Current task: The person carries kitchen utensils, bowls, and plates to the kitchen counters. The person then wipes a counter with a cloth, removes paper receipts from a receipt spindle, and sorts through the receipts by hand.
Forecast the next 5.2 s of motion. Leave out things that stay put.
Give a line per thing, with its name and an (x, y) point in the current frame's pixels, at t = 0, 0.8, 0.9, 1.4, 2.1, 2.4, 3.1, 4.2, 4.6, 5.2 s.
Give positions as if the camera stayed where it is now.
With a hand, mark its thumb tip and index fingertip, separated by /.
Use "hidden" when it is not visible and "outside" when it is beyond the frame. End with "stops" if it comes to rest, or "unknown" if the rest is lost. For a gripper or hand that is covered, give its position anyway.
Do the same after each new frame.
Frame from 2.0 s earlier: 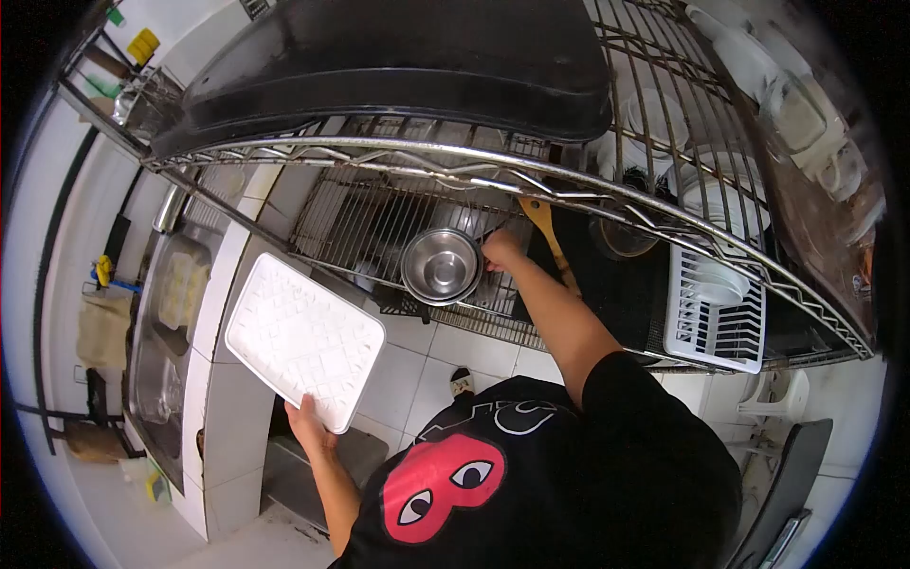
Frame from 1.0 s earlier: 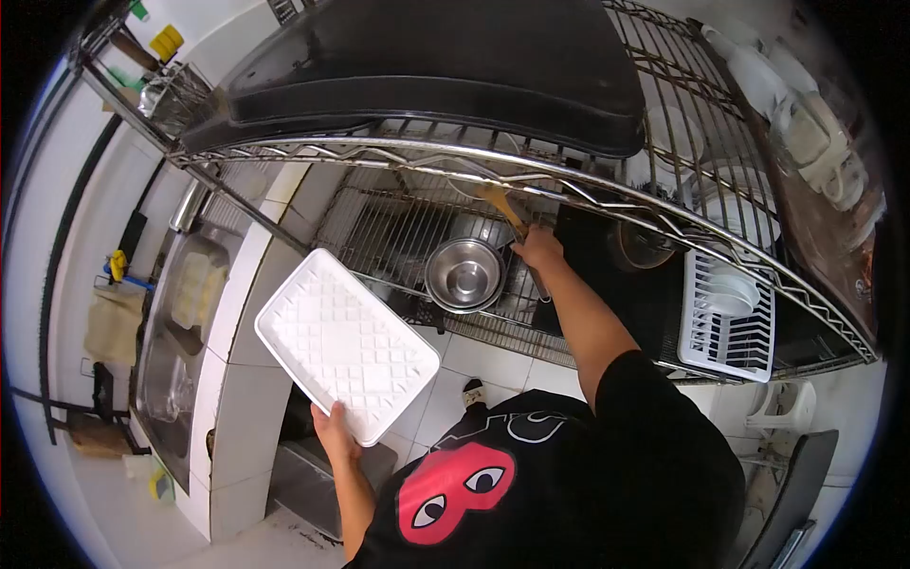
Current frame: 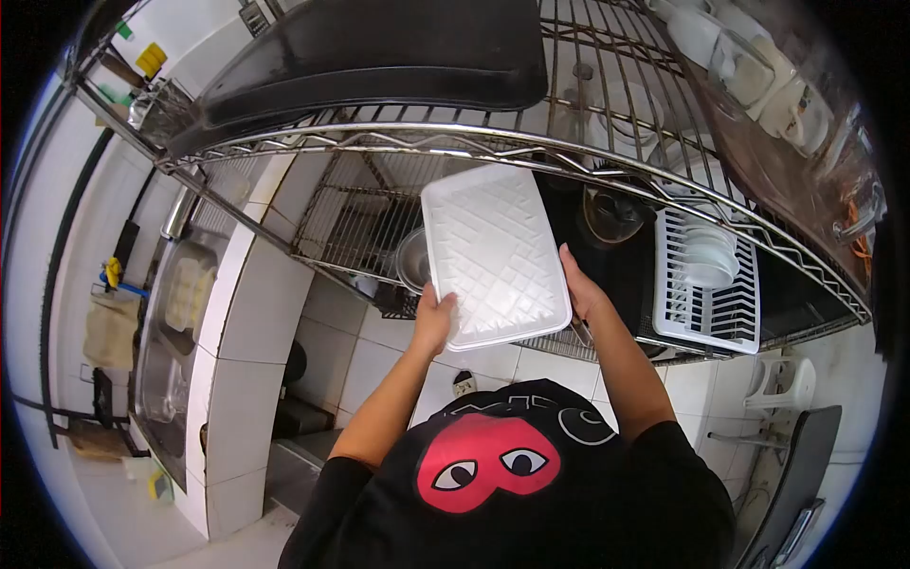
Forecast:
white plastic tray: (493, 257) (475, 248) (473, 248) (339, 219) (483, 271) (540, 297) (658, 564) outside outside outside
nested steel bowls: (414, 260) (414, 260) (414, 260) (414, 260) (427, 267) (430, 269) (432, 306) (726, 446) (753, 546) hidden
wooden spatula: (577, 326) (568, 320) (565, 316) (549, 254) (563, 262) (570, 267) hidden outside outside outside
round mesh strainer: hidden hidden hidden (502, 176) (574, 214) (616, 241) hidden hidden hidden hidden
left hand: (452, 296)/(449, 280) (445, 300)/(436, 277) (443, 303)/(431, 279) (308, 284)/(318, 246) (442, 338)/(431, 307) (400, 273)/(379, 263) (460, 301)/(452, 275) (716, 418)/(717, 415) (757, 527)/(759, 526) unknown
right hand: (560, 244)/(533, 260) (534, 288)/(528, 264) (531, 275)/(533, 257) (542, 275)/(540, 266) (535, 303)/(533, 267) (581, 332)/(579, 292) outside outside outside outside

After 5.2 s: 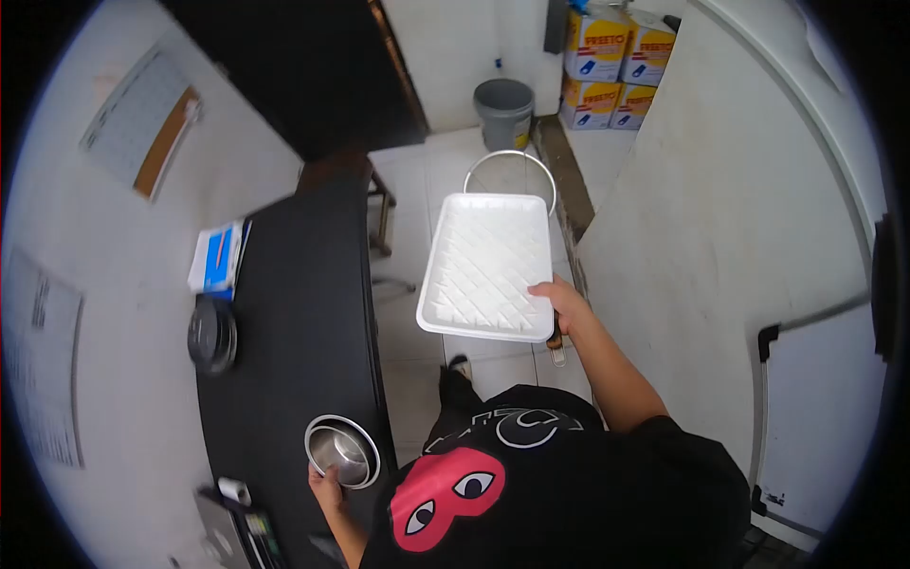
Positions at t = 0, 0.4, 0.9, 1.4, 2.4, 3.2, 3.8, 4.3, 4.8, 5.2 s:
white plastic tray: (488, 266) (539, 139) (613, 69) (689, 75) (804, 134) (839, 156) (850, 173) (854, 185) (856, 205) (867, 238)
nested steel bowls: (341, 451) (386, 169) (533, 52) (642, 23) (768, 70) (814, 110) (845, 152) (850, 179) (851, 194) (865, 234)
wooden spatula: (555, 340) (575, 229) (611, 131) hidden hidden hidden hidden hidden (857, 221) (866, 252)
round mesh strainer: (509, 184) (572, 96) (653, 66) (721, 96) (823, 160) (850, 176) (860, 193) (862, 202) (864, 221) (874, 260)
left hand: (334, 467)/(322, 450) (370, 173)/(371, 158) (526, 51)/(529, 46) (636, 20)/(640, 21) (766, 67)/(766, 68) (813, 107)/(813, 107) (843, 146)/(843, 148) (848, 174)/(849, 174) (853, 195)/(853, 197) (865, 234)/(864, 236)
right hand: (528, 294)/(521, 279) (566, 171)/(567, 164) (622, 92)/(625, 96) (690, 88)/(692, 96) (805, 141)/(806, 150) (839, 162)/(840, 169) (849, 175)/(849, 182) (850, 187)/(851, 193) (852, 204)/(853, 210) (866, 237)/(865, 242)

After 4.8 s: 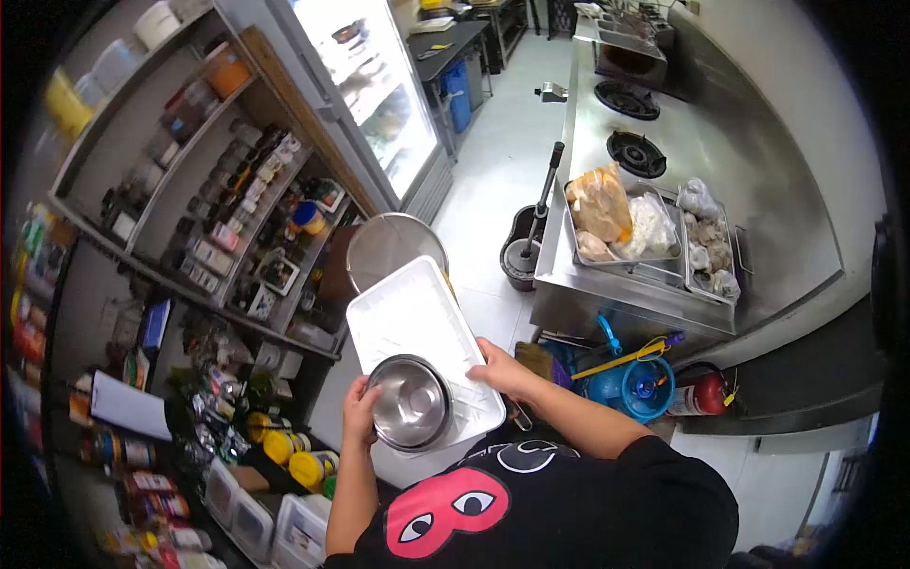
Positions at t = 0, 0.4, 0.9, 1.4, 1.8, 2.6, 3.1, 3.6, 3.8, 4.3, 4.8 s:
white plastic tray: (421, 346) (424, 197) (501, 105) (579, 95) (578, 104) (571, 106) hidden hidden hidden hidden hidden
nested steel bowls: (407, 403) (394, 215) (476, 93) (585, 106) (590, 124) (588, 121) (588, 121) (588, 121) (588, 121) hidden hidden
wooden spatula: (454, 293) (468, 182) (590, 143) (618, 135) (606, 148) (606, 138) (606, 138) hidden hidden hidden hidden
round mesh strainer: (395, 253) (433, 128) (596, 85) (621, 93) (606, 101) (610, 104) (610, 104) (610, 104) (610, 104) hidden hidden
left hand: (380, 387)/(379, 378) (380, 216)/(386, 215) (465, 98)/(468, 101) (573, 103)/(575, 108) (584, 119)/(573, 112) (572, 133)/(560, 109) (704, 270)/(712, 242) unknown
right hand: (468, 375)/(463, 349) (450, 203)/(458, 203) (570, 141)/(568, 138) (609, 126)/(607, 130) (600, 140)/(616, 143) (409, 454)/(443, 447) outside unknown

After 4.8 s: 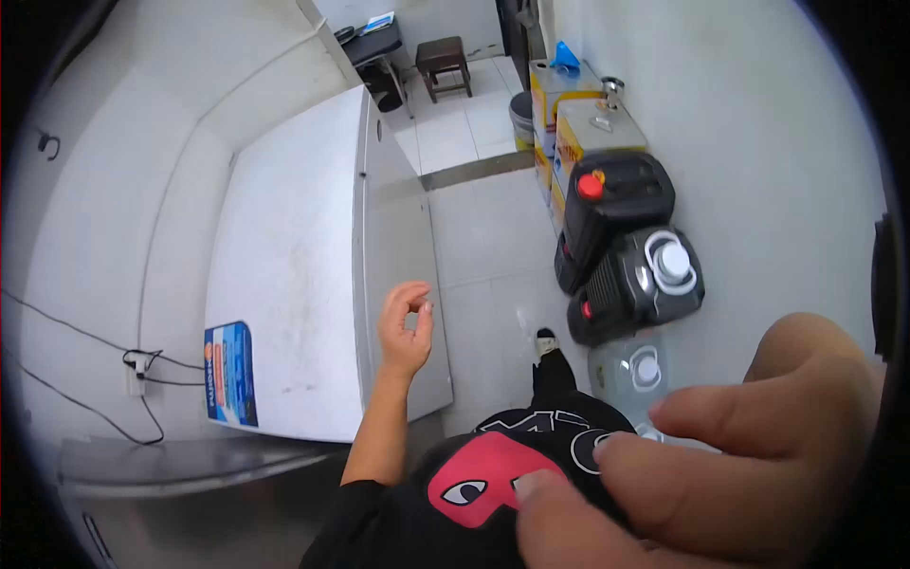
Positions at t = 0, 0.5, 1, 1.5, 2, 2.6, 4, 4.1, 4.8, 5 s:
stack of gray plates: (344, 34) (344, 34) (344, 34) (344, 34) (344, 34) (344, 34) (342, 38) (344, 36) (406, 14) (431, 13)
left hand: (426, 305)/(426, 291) (383, 143)/(382, 135) (393, 38)/(397, 34) (390, 22)/(390, 19) (379, 27)/(379, 25) (353, 32)/(352, 32) (331, 38)/(332, 41) (333, 36)/(335, 38) (397, 12)/(404, 15) (428, 7)/(435, 12)
right hand: (639, 508)/(632, 487) (489, 4)/outside outside outside outside outside (351, 35)/(356, 37) (354, 34)/(360, 35) (409, 19)/(425, 15) (427, 18)/(445, 17)

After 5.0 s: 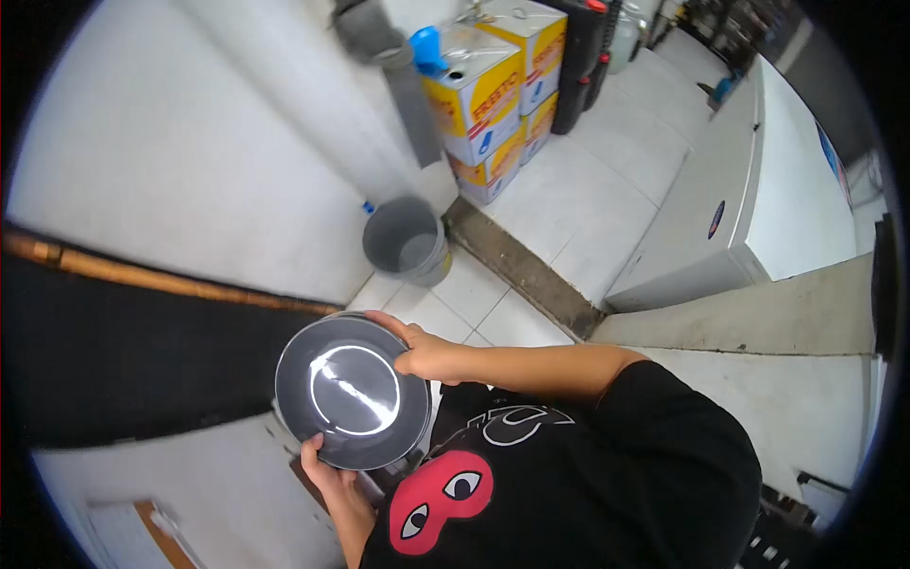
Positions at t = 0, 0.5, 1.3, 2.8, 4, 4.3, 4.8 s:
stack of gray plates: (353, 391) (510, 129) outside outside (745, 19) (762, 32) (793, 60)
left hand: (316, 438)/(318, 413) (446, 112)/(461, 110) outside outside (739, 9)/(741, 12) (757, 23)/(759, 26) (791, 51)/(792, 56)
right hand: (401, 369)/(368, 316) (570, 138)/(580, 101) outside outside (751, 22)/(757, 27) (768, 36)/(773, 41) (797, 61)/(802, 69)

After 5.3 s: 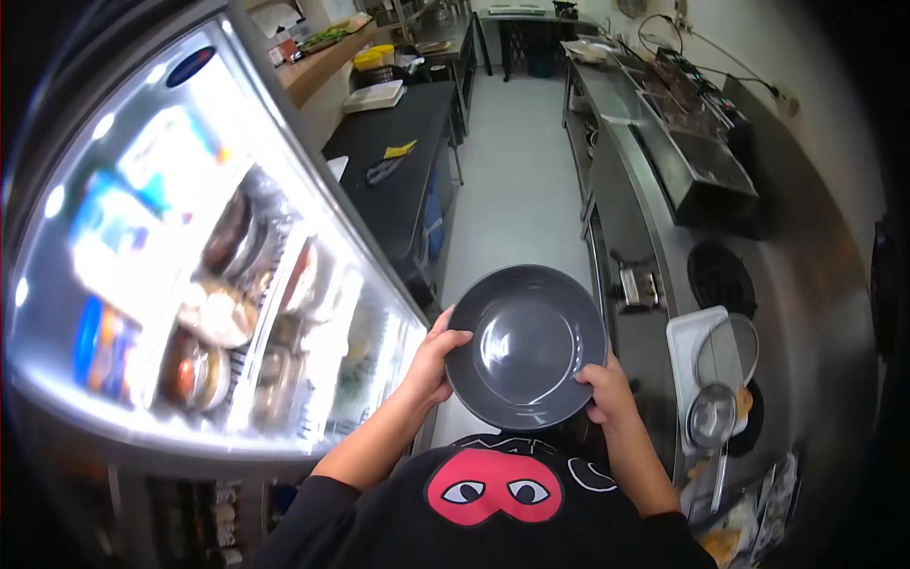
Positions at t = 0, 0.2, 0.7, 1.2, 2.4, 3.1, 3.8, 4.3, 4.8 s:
stack of gray plates: (525, 346) (535, 248) (455, 104) (330, 53) (246, 91) (231, 105) stops
left hand: (466, 337)/(471, 306) (483, 219)/(483, 206) (410, 88)/(411, 90) (300, 52)/(305, 54) (227, 90)/(228, 94) (214, 102)/(211, 108) (281, 97)/(262, 101) (394, 181)/(383, 188) (440, 197)/(429, 207)
right hand: (581, 374)/(580, 331) (584, 264)/(577, 236) (484, 91)/(476, 86) (356, 36)/(351, 39) (255, 75)/(250, 80) (236, 87)/(231, 97) (242, 73)/(234, 80) (275, 51)/(268, 49) (276, 71)/(272, 66)

